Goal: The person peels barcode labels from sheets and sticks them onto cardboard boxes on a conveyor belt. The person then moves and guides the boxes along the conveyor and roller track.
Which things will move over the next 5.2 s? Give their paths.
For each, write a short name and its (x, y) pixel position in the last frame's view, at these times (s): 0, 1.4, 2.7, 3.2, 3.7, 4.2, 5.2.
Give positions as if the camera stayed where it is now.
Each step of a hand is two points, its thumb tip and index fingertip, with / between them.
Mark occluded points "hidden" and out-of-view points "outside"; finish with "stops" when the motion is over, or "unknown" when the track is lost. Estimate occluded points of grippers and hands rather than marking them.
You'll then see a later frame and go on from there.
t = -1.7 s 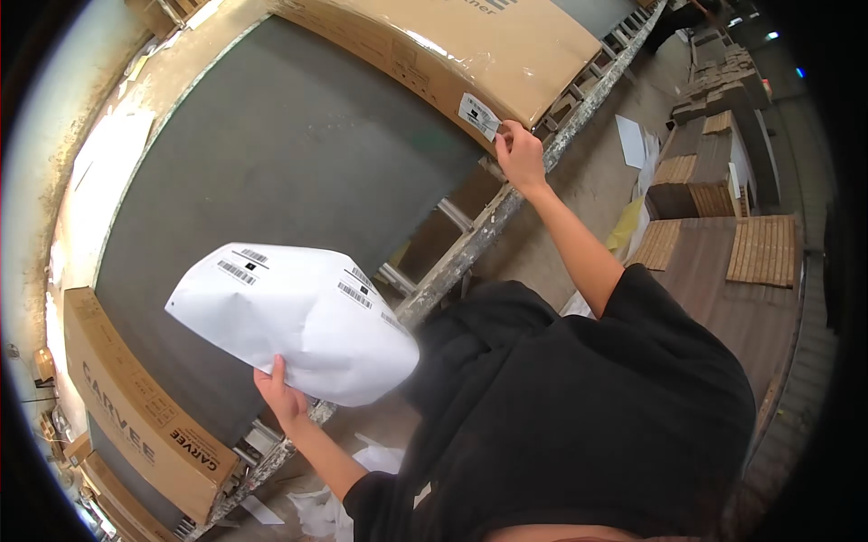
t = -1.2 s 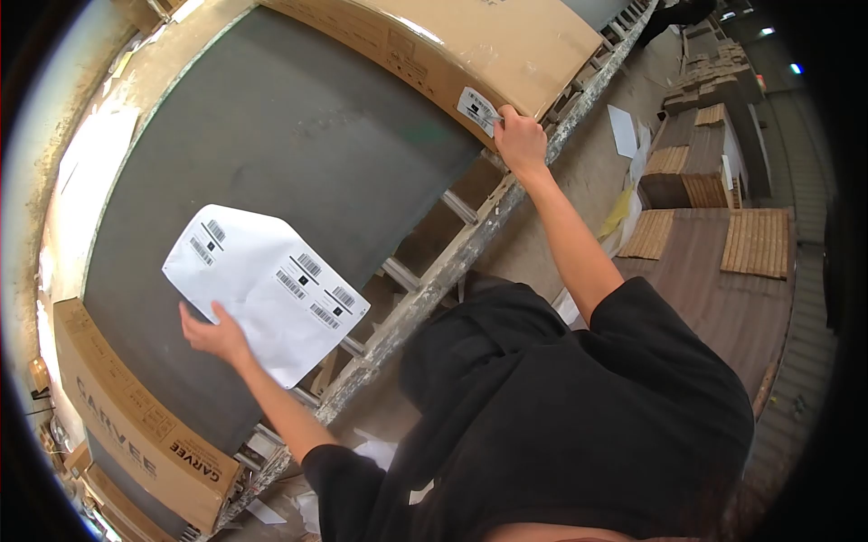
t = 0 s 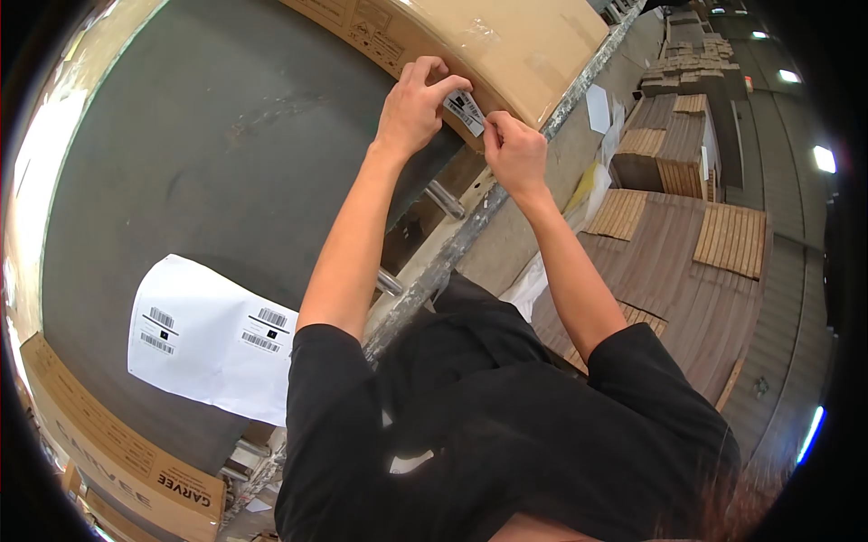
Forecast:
white barcode sticker: (465, 110) (443, 136) (418, 160) (414, 166) (414, 167) (395, 182) (359, 210)
left hand: (436, 98)/(465, 86) (422, 114)/(425, 110) (406, 136)/(413, 133) (399, 141)/(406, 136) (391, 147)/(399, 136) (418, 175)/(383, 151) outside
right hand: (487, 124)/(490, 124) (463, 149)/(473, 147) (444, 174)/(455, 179) (437, 178)/(448, 183) (444, 169)/(460, 174) (532, 251)/(543, 250) (346, 407)/(345, 400)

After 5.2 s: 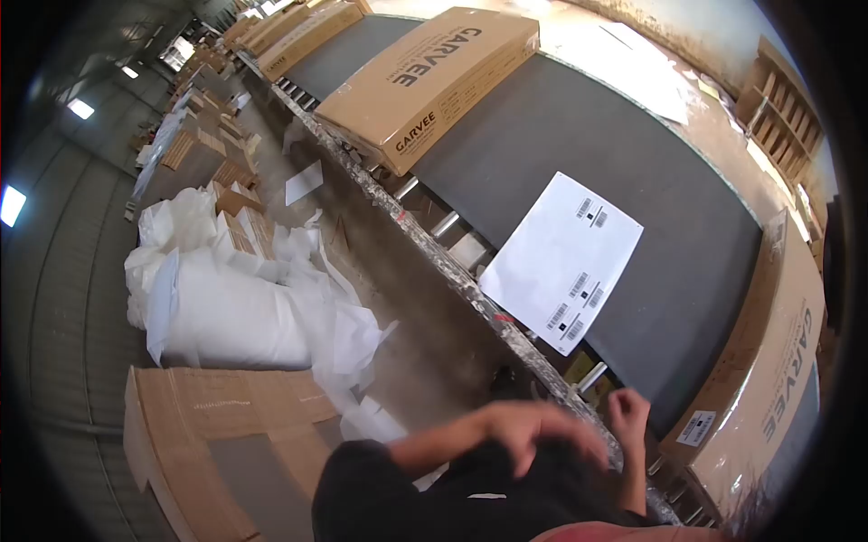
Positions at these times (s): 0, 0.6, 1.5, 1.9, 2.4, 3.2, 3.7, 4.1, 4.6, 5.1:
white barcode label sheet: (564, 260) (564, 260) (548, 260) (549, 247) (552, 207) (541, 222) (553, 240) (576, 210) stops
white barcode sticker: (591, 213) (591, 213) (591, 213) (576, 203) (576, 173) (582, 183) (681, 279) (654, 433) (613, 473) (626, 503)
left hand: (527, 479)/(583, 466) (468, 400)/(500, 438) (554, 221)/(546, 195) (552, 203)/(534, 170) (556, 169)/(561, 169) (563, 190)/(565, 191) (550, 192)/(553, 186) (634, 265)/(651, 211) (619, 461)/(626, 463) (667, 480)/(688, 483)
right hand: (610, 403)/(613, 402) (569, 328)/(574, 323) (568, 259)/(593, 243) (568, 228)/(593, 215) (558, 177)/(561, 163) (572, 197)/(572, 187) (695, 304)/(691, 303) (637, 439)/(637, 440) (617, 479)/(623, 483) (617, 504)/(615, 507)

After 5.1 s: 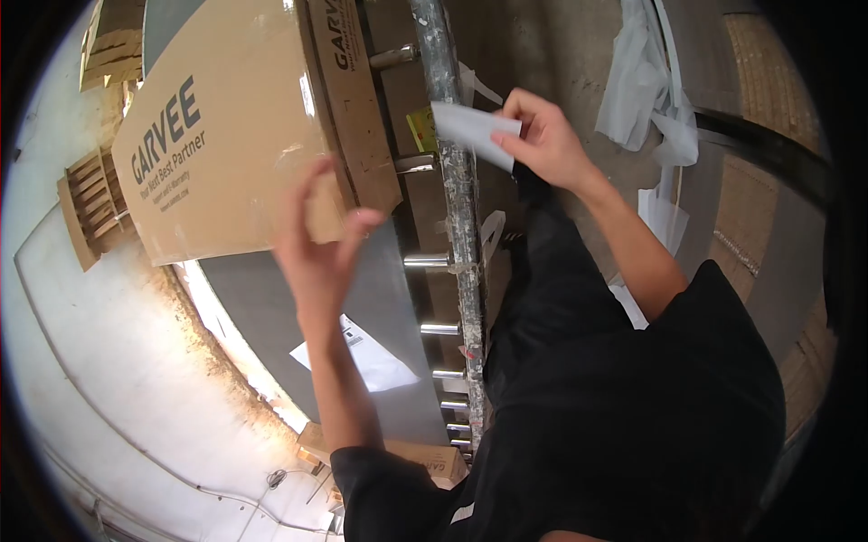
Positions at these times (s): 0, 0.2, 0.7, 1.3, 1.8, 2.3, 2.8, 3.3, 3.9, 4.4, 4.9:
white barcode label sheet: (364, 358) (364, 358) (364, 358) (364, 358) (364, 358) (354, 378) (425, 441) (390, 430) (395, 423) hidden hidden
white barcode sticker: (476, 133) (410, 91) (364, 122) (346, 126) (341, 336) hidden hidden hidden hidden hidden hidden
left hand: (375, 204)/(327, 158) (281, 175)/(246, 154) (271, 175)/(244, 153) (276, 176)/(245, 153) (361, 345)/(322, 346) (408, 396)/(399, 397) (469, 475)/(460, 480) (530, 484)/(526, 486) (512, 509)/(509, 509) outside unknown
right hand: (494, 137)/(500, 130) (435, 130)/(416, 104) (384, 159)/(361, 125) (343, 150)/(354, 98) (364, 204)/(347, 192) (476, 420)/(472, 397) (448, 443)/(443, 447) (431, 446)/(416, 448) (393, 457)/(379, 454) (477, 521)/(477, 522) unknown

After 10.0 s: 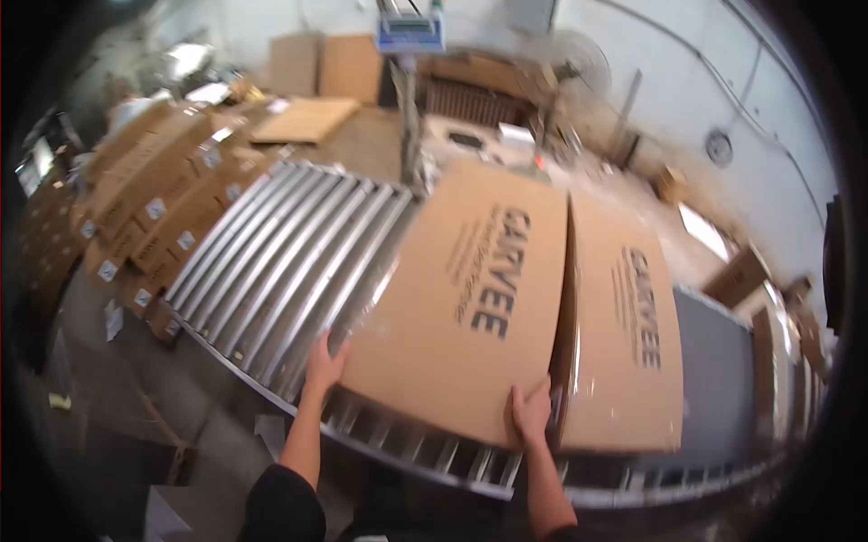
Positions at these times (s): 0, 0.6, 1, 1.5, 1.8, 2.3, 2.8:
Garvee cardboard box: (468, 298) (415, 286) (411, 283) (363, 272) (342, 278) (331, 275) (352, 273)
left hand: (344, 346)/(331, 332) (300, 317)/(302, 318) (295, 312)/(298, 299) (252, 287)/(269, 282) (230, 296)/(247, 287) (210, 298)/(220, 287) (210, 294)/(208, 296)
right hand: (517, 385)/(549, 372) (446, 371)/(474, 379) (422, 364)/(449, 381) (355, 370)/(371, 396) (327, 382)/(333, 404) (369, 303)/(393, 293) (461, 181)/(482, 187)

